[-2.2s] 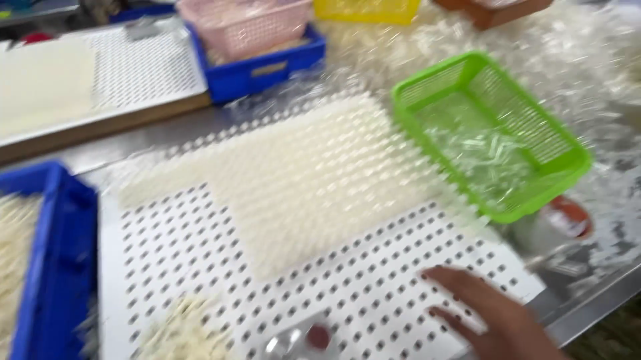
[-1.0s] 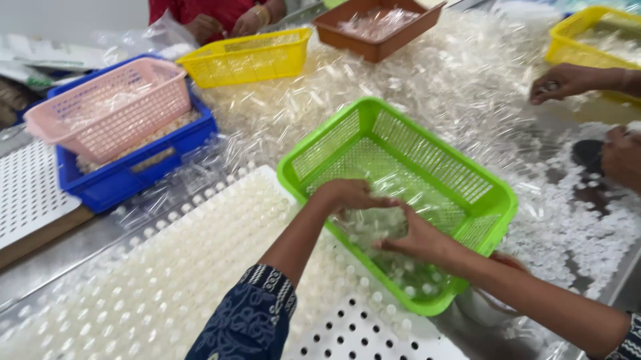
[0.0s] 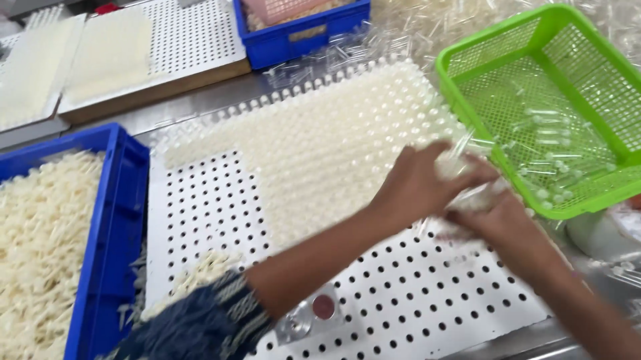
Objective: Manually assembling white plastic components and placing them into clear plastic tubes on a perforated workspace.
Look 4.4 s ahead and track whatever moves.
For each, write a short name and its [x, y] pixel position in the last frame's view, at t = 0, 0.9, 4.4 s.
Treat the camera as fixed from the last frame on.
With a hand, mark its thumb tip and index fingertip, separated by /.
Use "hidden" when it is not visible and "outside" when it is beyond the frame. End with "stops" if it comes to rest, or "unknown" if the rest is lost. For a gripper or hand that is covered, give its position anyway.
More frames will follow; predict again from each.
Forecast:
bunch of clear plastic tubes: [463, 190] [368, 258] [280, 296]
left hand: [493, 180]/[449, 145] [344, 270]/[348, 239] outside
right hand: [445, 210]/[466, 155] [381, 345]/[393, 279] [469, 297]/[454, 300]

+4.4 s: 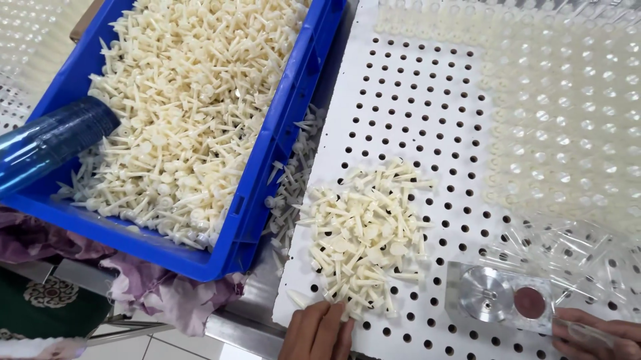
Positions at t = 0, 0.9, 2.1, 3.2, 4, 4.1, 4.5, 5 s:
clear plastic tube: [583, 332] [553, 323] [547, 316] [496, 355] [537, 102] [521, 78] hidden hidden
white plastic nozzle: hidden [439, 329] [420, 329] [461, 355] [524, 108] [509, 89] hidden hidden
left hand: [350, 323]/[342, 307] [444, 339]/[434, 323] [415, 333]/[421, 318] [442, 350]/[445, 341] [318, 302]/[301, 284] [320, 304]/[304, 287] [322, 323]/[307, 306] [330, 311]/[326, 304]
right hand: [622, 333]/[589, 322] [589, 322]/[575, 318] [561, 336]/[559, 303] [521, 356]/[521, 337] [543, 114]/[547, 108] [529, 85]/[534, 81] [536, 200]/[536, 191] [536, 266]/[522, 234]

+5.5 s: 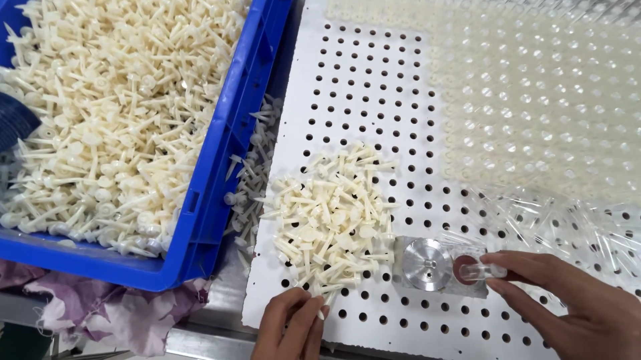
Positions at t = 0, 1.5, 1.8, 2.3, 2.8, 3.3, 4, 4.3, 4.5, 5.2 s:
clear plastic tube: [483, 271] [430, 309] [469, 102] hidden hidden hidden hidden hidden hidden hidden
white plastic nozzle: [324, 306] [401, 316] [456, 110] hidden hidden hidden hidden hidden hidden hidden
clear plastic tube: hidden hidden hidden hidden [497, 238] [491, 275] [475, 310] [436, 329] [434, 327] [486, 225]
white plastic nozzle: hidden hidden hidden hidden [331, 308] [329, 291] [374, 335] [396, 334] [406, 334] [478, 230]
left hand: [318, 312]/[320, 302] [399, 325]/[391, 313] [355, 324]/[335, 301] [329, 328]/[323, 315] [325, 314]/[325, 301] [334, 319]/[335, 298] [373, 340]/[371, 329] [377, 332]/[382, 322] [389, 337]/[392, 326] [369, 310]/[357, 296]
right hand: [501, 284]/[497, 261] [461, 299]/[460, 291] [479, 113]/[481, 104] [486, 165]/[487, 150] [499, 262]/[504, 229] [507, 288]/[504, 264] [493, 314]/[489, 291] [461, 322]/[463, 310] [454, 319]/[457, 309] [487, 234]/[490, 217]

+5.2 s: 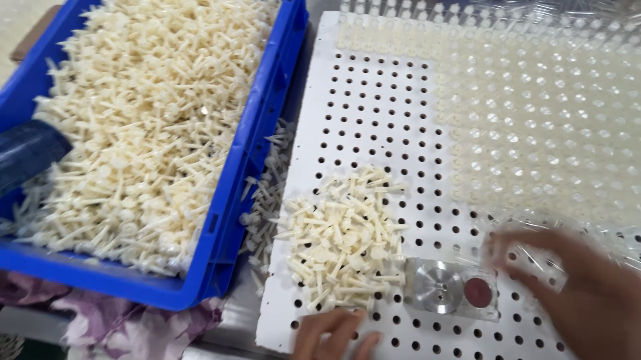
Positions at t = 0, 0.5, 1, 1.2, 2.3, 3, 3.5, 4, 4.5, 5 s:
clear plastic tube: [491, 252] [475, 121] hidden hidden hidden hidden hidden hidden hidden hidden
white plastic nozzle: [483, 256] [459, 130] hidden hidden hidden hidden hidden hidden hidden hidden
clear plastic tube: hidden [482, 263] [476, 258] [481, 259] [516, 321] [445, 337] [481, 151] [461, 134] hidden hidden
white plastic nozzle: hidden hidden [316, 289] [315, 292] [376, 347] [417, 343] [469, 156] [453, 143] hidden hidden
clear plastic tube: hidden hidden hidden hidden hidden hidden hidden hidden [534, 224] [506, 296]
left hand: [376, 334]/[363, 320] [333, 319]/[326, 307] [321, 319]/[324, 304] [319, 321]/[322, 304] [378, 347]/[377, 331] [411, 348]/[410, 337] [401, 332]/[395, 309] [388, 328]/[391, 307] [371, 324]/[374, 297] [371, 341]/[375, 322]
right hand: [492, 260]/[495, 243] [492, 138]/[490, 113] [503, 276]/[492, 259] [498, 278]/[488, 257] [520, 336]/[515, 310] [467, 341]/[466, 325] [490, 163]/[489, 151] [473, 156]/[470, 130] [531, 247]/[536, 219] [524, 317]/[517, 290]

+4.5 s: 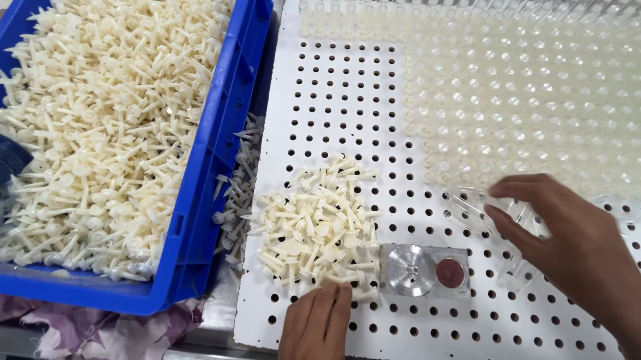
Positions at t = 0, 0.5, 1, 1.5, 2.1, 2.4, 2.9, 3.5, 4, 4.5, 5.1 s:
clear plastic tube: [491, 201] [471, 274] [469, 276] [427, 332] [431, 298] [438, 142] hidden hidden hidden hidden hidden
white plastic nozzle: hidden hidden [351, 306] [395, 337] [400, 305] [426, 150] hidden hidden hidden hidden hidden
clear plastic tube: hidden hidden hidden hidden hidden hidden [472, 223] [476, 267] [470, 271] [448, 318] [432, 319]
white plastic nozzle: hidden hidden hidden hidden hidden hidden [299, 284] [285, 275] [288, 277] [387, 329] [401, 324]
left hand: [342, 313]/[343, 287] [344, 330]/[346, 311] [348, 329]/[349, 308] [382, 335]/[386, 328] [382, 318]/[374, 301] [304, 293]/[293, 269] [296, 296]/[289, 278] [290, 309]/[292, 283] [294, 302]/[288, 282] [372, 328]/[376, 320] [391, 328]/[391, 318]
right hand: [490, 224]/[493, 196] [488, 292]/[480, 267] [482, 290]/[477, 267] [455, 335]/[447, 313] [458, 295]/[458, 284] [451, 154]/[448, 138] [468, 232]/[473, 216] [492, 279]/[487, 260] [477, 283]/[471, 257] [475, 328]/[461, 304] [453, 326]/[449, 307]

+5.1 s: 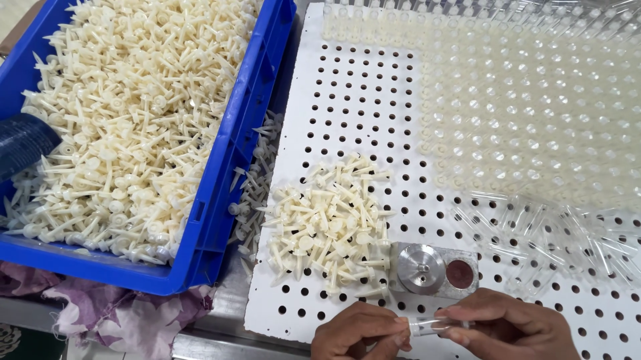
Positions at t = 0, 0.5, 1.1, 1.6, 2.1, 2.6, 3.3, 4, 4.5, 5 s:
clear plastic tube: [441, 325] [447, 165] hidden hidden hidden hidden hidden hidden hidden hidden
white plastic nozzle: [411, 328] [434, 167] hidden hidden hidden hidden hidden hidden hidden hidden
clear plastic tube: hidden hidden [465, 218] [479, 274] [474, 277] [428, 323] [475, 250] hidden hidden hidden
white plastic nozzle: hidden hidden hidden [328, 289] [324, 283] [392, 329] [455, 253] hidden hidden hidden
left hand: [400, 332]/[401, 322] [371, 307]/[356, 273] [335, 313]/[338, 291] [338, 315]/[334, 297] [325, 309]/[321, 292] [376, 327]/[381, 318] [376, 316]/[367, 286] [333, 305]/[341, 277] [332, 300]/[339, 274] [328, 292]/[335, 274]
right hand: [462, 333]/[459, 314] [466, 187]/[463, 166] [465, 236]/[473, 216] [497, 284]/[492, 266] [483, 289]/[484, 273] [455, 325]/[446, 302] [477, 261]/[476, 240] unknown

